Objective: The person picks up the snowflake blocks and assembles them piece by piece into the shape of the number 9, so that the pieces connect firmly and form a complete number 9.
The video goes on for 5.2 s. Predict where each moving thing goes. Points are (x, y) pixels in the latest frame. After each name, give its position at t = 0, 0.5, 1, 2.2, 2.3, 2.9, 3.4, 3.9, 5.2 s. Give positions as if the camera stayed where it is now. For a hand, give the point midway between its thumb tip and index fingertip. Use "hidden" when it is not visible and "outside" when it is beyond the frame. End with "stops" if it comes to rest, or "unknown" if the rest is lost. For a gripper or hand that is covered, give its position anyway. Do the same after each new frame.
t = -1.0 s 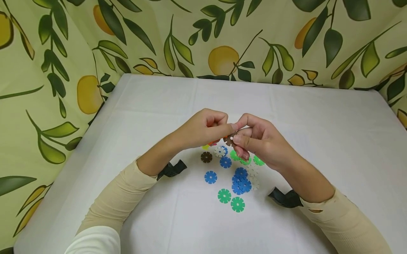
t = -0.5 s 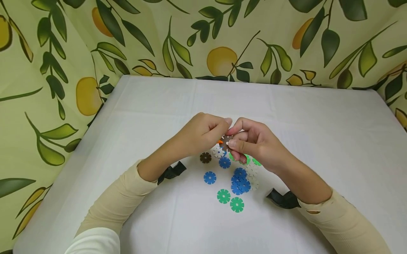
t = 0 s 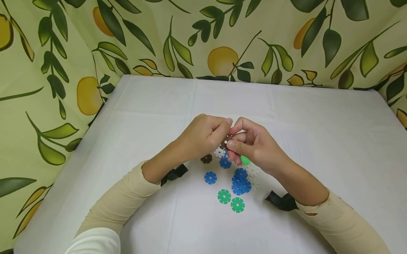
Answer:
multicolored snowflake block chain: (212, 131) (203, 120) (204, 120) (202, 121) (202, 122) (206, 126) (205, 125) (192, 134) (191, 133)
brown snowflake block: (226, 143) (218, 118) (218, 119) (217, 123) (217, 123) (220, 128) (219, 126) (208, 108) (203, 107)
brown snowflake block: (206, 158) (206, 158) (206, 157) (231, 127) (231, 127) (232, 130) (231, 127) (217, 108) (211, 103)
light green snowflake block: (234, 155) (234, 155) (234, 155) (234, 155) (234, 155) (234, 155) (234, 155) (234, 155) (230, 138)
left hand: (225, 132) (226, 120) (228, 126) (227, 129) (227, 130) (229, 136) (229, 133) (218, 112) (212, 99)
right hand: (230, 143) (225, 140) (209, 162) (234, 132) (234, 133) (235, 137) (230, 134) (238, 133) (232, 142)

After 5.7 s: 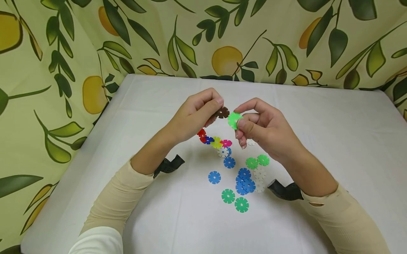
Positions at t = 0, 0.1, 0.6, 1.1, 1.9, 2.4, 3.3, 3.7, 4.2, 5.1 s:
multicolored snowflake block chain: (202, 135) (203, 135) (204, 139) (210, 141) (213, 146) (205, 140) (204, 140) (202, 140) (202, 139) (199, 140)
brown snowflake block: (223, 112) (223, 113) (223, 120) (224, 124) (218, 117) (212, 112) stops
light green snowflake block: (235, 121) (235, 121) (234, 126) (230, 129) (230, 119) (225, 115) stops
light green snowflake block: (252, 163) (252, 163) (252, 163) (252, 163) (252, 163) (252, 163) (235, 155) (233, 155) (232, 152) (238, 119)
light green snowflake block: (263, 160) (263, 160) (263, 160) (263, 160) (263, 160) (254, 155) (243, 150) stops
left hand: (223, 106) (223, 107) (225, 111) (222, 118) (239, 123) (233, 121) stops
right hand: (240, 119) (239, 120) (237, 124) (234, 126) (240, 116) (256, 165) (240, 159) (238, 159) (242, 155) (246, 126)

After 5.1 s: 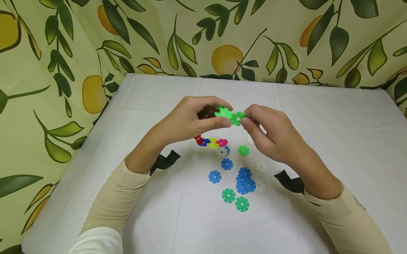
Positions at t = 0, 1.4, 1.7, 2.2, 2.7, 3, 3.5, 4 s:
multicolored snowflake block chain: (199, 140) (196, 142) (196, 139) (197, 138) (198, 136) (203, 139) (208, 142) (212, 146)
light green snowflake block: (238, 119) (230, 111) (219, 102) (215, 100) (214, 95) (221, 102) (231, 109) (219, 114)
light green snowflake block: (244, 150) (244, 150) (244, 150) (245, 150) (243, 112) (242, 111) (240, 114) (238, 117)
left hand: (231, 118) (231, 115) (221, 105) (217, 97) (216, 96) (222, 102) (232, 109) (234, 115)
right hand: (246, 125) (243, 121) (243, 154) (247, 152) (246, 111) (248, 108) (247, 111) (245, 115)

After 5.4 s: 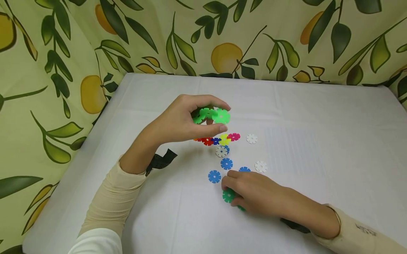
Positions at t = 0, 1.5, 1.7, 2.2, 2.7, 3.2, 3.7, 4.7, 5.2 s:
multicolored snowflake block chain: (202, 140) (206, 153) (209, 154) (212, 153) (201, 145) (202, 144) (200, 148) (226, 156) (235, 152)
light green snowflake block: (208, 114) (219, 127) (220, 129) (218, 130) (206, 120) hidden hidden hidden hidden
light green snowflake block: (221, 116) (232, 132) (233, 134) (230, 134) (217, 123) (213, 118) (210, 119) hidden hidden
dark green snowflake block: (228, 195) (246, 136) (247, 137) (244, 136) (231, 124) (227, 117) (225, 117) (232, 129) (219, 111)
dark green snowflake block: (242, 207) (242, 207) (242, 207) (242, 207) (242, 207) (245, 204) (232, 174) (244, 134) (241, 137)
left hand: (228, 120) (238, 139) (240, 141) (237, 141) (229, 127) (226, 123) (223, 123) (236, 132) (236, 135)
right hand: (229, 203) (245, 148) (246, 149) (241, 146) (241, 206) (246, 211) (235, 182) (248, 132) (243, 134)

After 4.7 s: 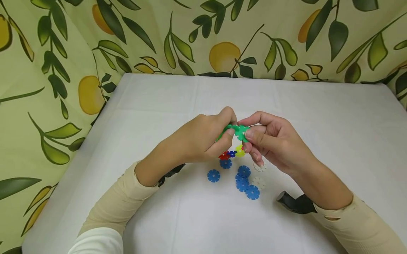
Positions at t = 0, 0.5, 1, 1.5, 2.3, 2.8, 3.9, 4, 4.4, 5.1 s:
multicolored snowflake block chain: (224, 155) (232, 151) (214, 146) (221, 143) (187, 128) (189, 130) (196, 139) (197, 143) (205, 156) (213, 160)
light green snowflake block: hidden hidden hidden hidden (177, 91) (180, 95) (197, 110) (200, 115) (214, 129) hidden
dark green snowflake block: (229, 128) (216, 110) (202, 90) (207, 91) (184, 81) (188, 84) (205, 104) (210, 108) (225, 124) (226, 132)
dark green snowflake block: (241, 133) (237, 136) (220, 90) (221, 87) (199, 80) (203, 83) (220, 105) (224, 110) (237, 128) (236, 134)
white snowflake block: (258, 182) (258, 182) (258, 182) (258, 182) (258, 182) hidden (252, 154) (253, 143) (252, 131) (250, 135)
left hand: (234, 131) (234, 134) (214, 87) (222, 93) (204, 82) (207, 86) (226, 107) (229, 113) (242, 133) (245, 142)
right hand: (245, 131) (241, 133) (273, 99) (249, 115) (248, 163) (252, 172) (256, 159) (254, 152) (255, 139) (252, 145)

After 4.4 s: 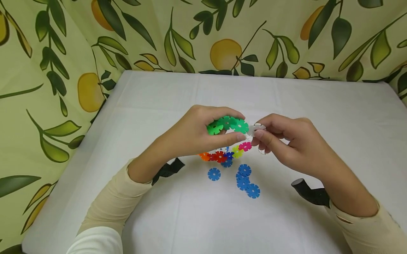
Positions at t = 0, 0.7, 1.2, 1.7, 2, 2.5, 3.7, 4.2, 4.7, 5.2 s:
multicolored snowflake block chain: (207, 155) (214, 159) (214, 160) (213, 150) (211, 150) (213, 147) (226, 144) (210, 146) (202, 151) (203, 148)
dark green snowflake block: (227, 123) (228, 130) (227, 130) (213, 125) hidden hidden hidden hidden hidden hidden
dark green snowflake block: (240, 126) (239, 133) (239, 133) (224, 124) (217, 120) (215, 115) (221, 125) (207, 117) (205, 115) (207, 117)
white snowflake block: (256, 130) (253, 134) (253, 132) (239, 123) (234, 121) (234, 117) (237, 127) (222, 114) stops
white snowflake block: (262, 163) (262, 163) (262, 163) (262, 163) (263, 147) (268, 120) (247, 129) (234, 118) (230, 120) (231, 121)
white snowflake block: (250, 135) (250, 135) (250, 135) (250, 135) (250, 135) (250, 135) (250, 135) (250, 135) (254, 136) (258, 125)
left hand: (244, 131) (247, 140) (247, 141) (238, 129) (235, 123) (234, 119) (240, 129) (235, 117) (233, 120) (234, 123)
right hand: (257, 138) (254, 144) (252, 143) (263, 145) (267, 152) (269, 121) (250, 129) (263, 110) (255, 140) (260, 126)

